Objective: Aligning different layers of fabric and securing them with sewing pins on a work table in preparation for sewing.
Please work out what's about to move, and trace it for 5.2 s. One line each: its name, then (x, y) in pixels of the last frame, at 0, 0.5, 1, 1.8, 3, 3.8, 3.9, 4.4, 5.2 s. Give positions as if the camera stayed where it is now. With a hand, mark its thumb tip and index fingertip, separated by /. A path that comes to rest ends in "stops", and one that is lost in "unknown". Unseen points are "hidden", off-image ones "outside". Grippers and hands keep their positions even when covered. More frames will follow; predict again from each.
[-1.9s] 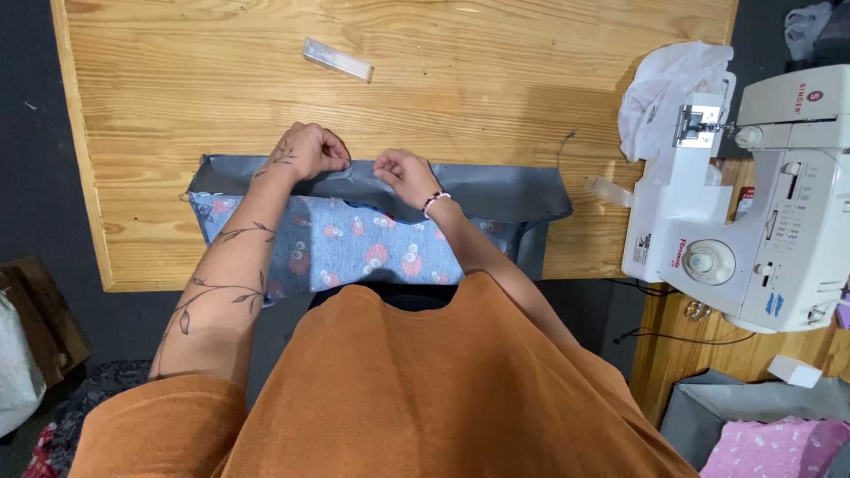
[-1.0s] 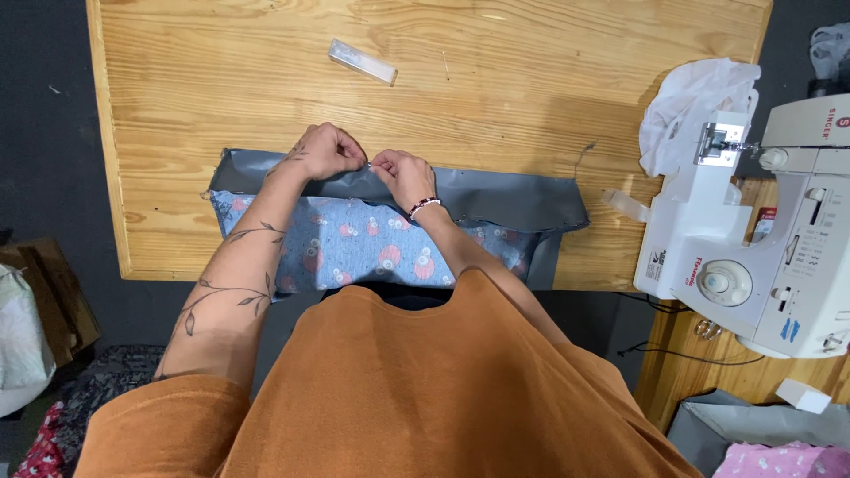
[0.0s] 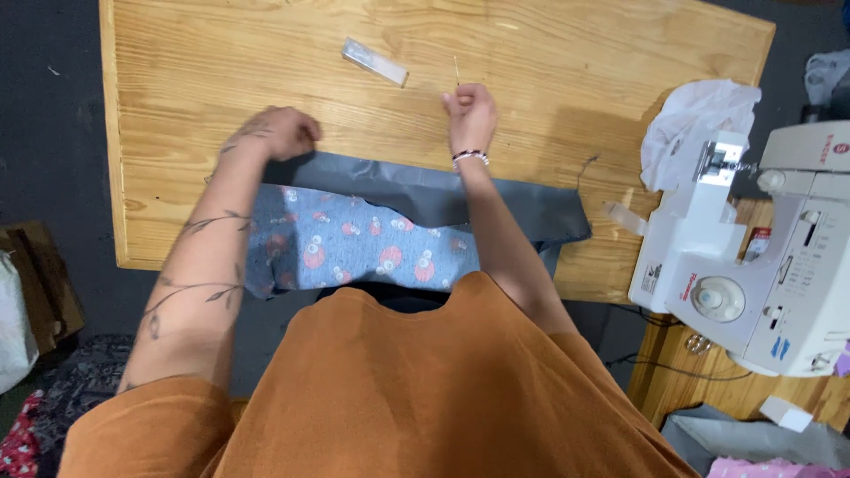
blue cartoon-print fabric piece with grey lining: (396, 232) (380, 230) (380, 231) (383, 235) (359, 236) (355, 240) (355, 242) (355, 238) (354, 234)
left hand: (308, 146)/(319, 140) (252, 163)/(241, 154) (247, 157)/(244, 156) (243, 147)/(240, 150) (242, 145)/(237, 153) (239, 146)/(237, 148) (241, 146)/(238, 147) (242, 145)/(243, 144) (240, 153)/(228, 142)
right hand: (446, 96)/(456, 93) (464, 86)/(469, 93) (356, 164)/(352, 159) (331, 205)/(332, 204) (270, 148)/(270, 147) (267, 155)/(268, 152) (263, 154)/(265, 152) (262, 153)/(260, 151) (297, 138)/(292, 126)

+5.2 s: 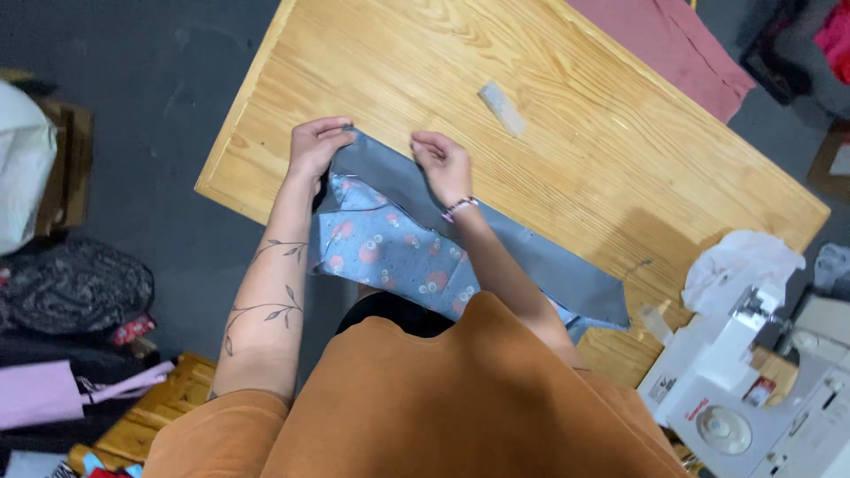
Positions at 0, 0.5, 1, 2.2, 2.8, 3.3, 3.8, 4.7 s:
blue cartoon-print fabric piece with grey lining: (418, 246) (436, 255) (446, 263) outside outside outside outside outside
left hand: (354, 136)/(346, 122) (358, 131)/(354, 118) (309, 185)/(314, 177) outside unknown
right hand: (413, 144)/(413, 132) (603, 267)/(611, 267) (568, 337)/(599, 334) outside outside outside outside outside

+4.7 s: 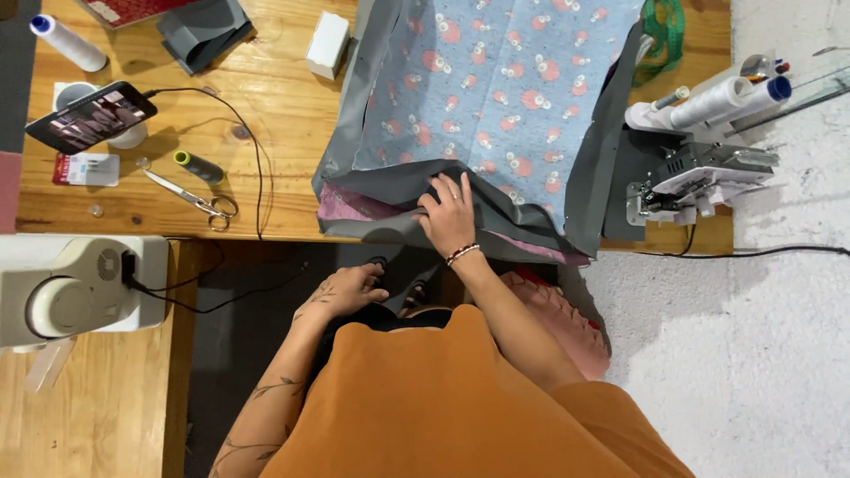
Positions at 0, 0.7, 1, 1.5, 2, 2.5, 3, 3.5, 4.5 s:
blue cartoon-print fabric piece with grey lining: (485, 106) (487, 109) (487, 109) (526, 80) (524, 7) hidden hidden hidden hidden
pink patterned fabric piece with grey backing: (365, 208) (365, 208) (389, 219) (430, 160) (443, 70) outside outside outside outside
zebra-print fabric piece with grey lining: hidden hidden hidden (426, 200) (426, 200) (426, 200) (426, 200) (462, 150) (553, 225)
left hand: (384, 292)/(380, 273) (396, 295)/(393, 275) (396, 298)/(395, 277) (420, 290)/(420, 277) (464, 196)/(463, 175) (438, 64)/(422, 95) (479, 53)/(479, 75) outside outside
right hand: (415, 215)/(423, 203) (433, 234)/(428, 222) (439, 237)/(426, 214) (485, 167)/(490, 167) (486, 85)/(495, 64) outside (553, 144)/(581, 159) (533, 110)/(553, 110) (654, 252)/(637, 236)

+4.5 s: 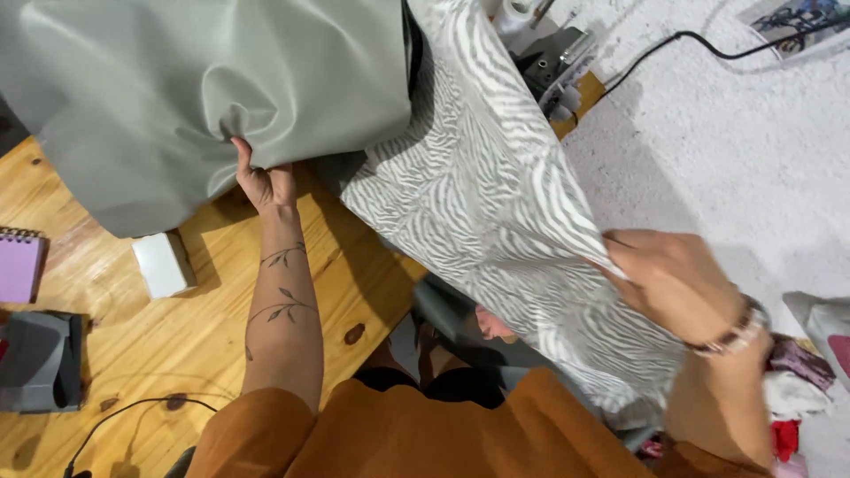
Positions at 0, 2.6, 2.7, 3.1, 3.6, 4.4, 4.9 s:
blue cartoon-print fabric piece with grey lining: hidden outside outside outside (346, 150) (500, 78) (500, 78)
pink patterned fabric piece with grey backing: (212, 93) (295, 112) (294, 116) (279, 139) (364, 248) (468, 220) (468, 220)
zebra-print fabric piece with grey lining: (491, 226) (617, 305) (624, 311) (678, 338) (693, 340) (633, 381) outside
left hand: (234, 139)/(243, 117) outside outside (241, 144)/(202, 85) (399, 324)/(395, 288) outside/(560, 435) outside
right hand: (616, 262)/(594, 263) (541, 166)/(497, 177) (531, 175)/(493, 193) (676, 381)/(682, 348) (838, 386)/(835, 363) (761, 424)/(731, 414) outside

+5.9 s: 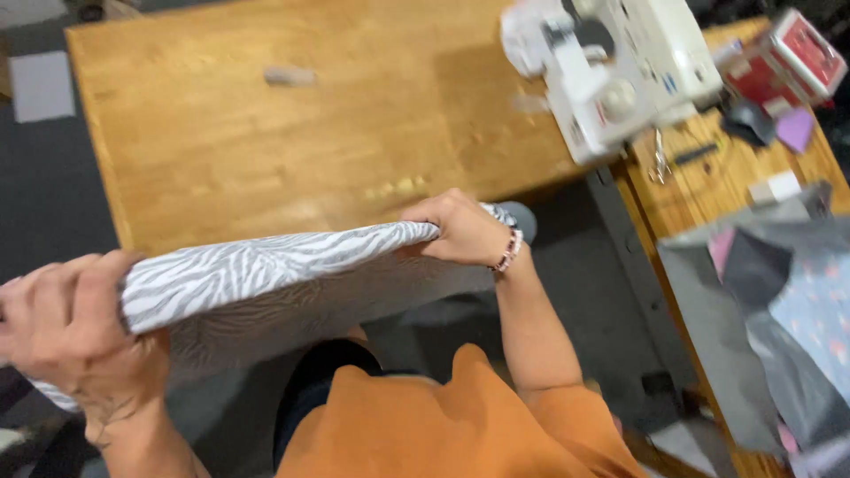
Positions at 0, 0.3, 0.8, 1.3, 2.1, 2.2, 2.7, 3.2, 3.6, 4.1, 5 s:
zebra-print fabric piece with grey lining: (286, 285) (201, 214) (226, 208) (278, 213) (255, 191) stops
small clear plastic pin case: (290, 76) (290, 76) (283, 86) (448, 7) (436, 2) (436, 2) (436, 2) (432, 6) (447, 7) outside outside
left hand: (126, 278)/(139, 260) (90, 125)/(128, 101) (147, 116)/(163, 73) (237, 122)/(243, 90) (316, 135)/(290, 110) (317, 136)/(290, 112) (318, 137)/(292, 114) (332, 121)/(308, 90) (388, 55)/(347, 33) (433, 8)/outside (441, 17)/outside
right hand: (405, 255)/(408, 243) (333, 131)/(322, 118) (302, 95)/(299, 75) (450, 31)/(459, 26) (355, 89)/(358, 77) (358, 86)/(363, 79) (402, 20)/(401, 17) (414, 27)/(414, 6) (445, 15)/outside outside (469, 1)/outside

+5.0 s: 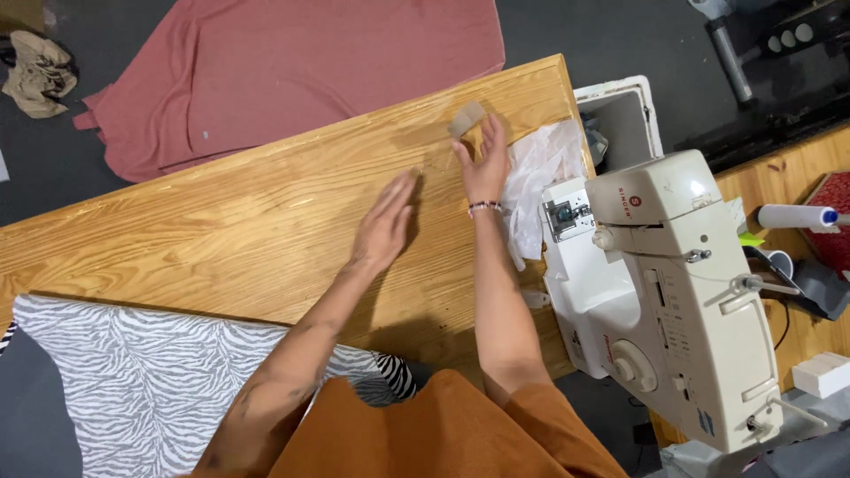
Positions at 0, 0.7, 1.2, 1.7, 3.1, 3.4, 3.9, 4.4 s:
zebra-print fabric piece with grey lining: (166, 392) (166, 392) (181, 419) (209, 382) outside outside (213, 460) (201, 476)
left hand: (407, 209)/(414, 182) (267, 430)/(254, 414) outside outside outside outside outside outside
right hand: (455, 144)/(491, 116) (338, 339)/(334, 333) (395, 399)/(398, 391) (421, 439)/(452, 406) outside outside outside outside

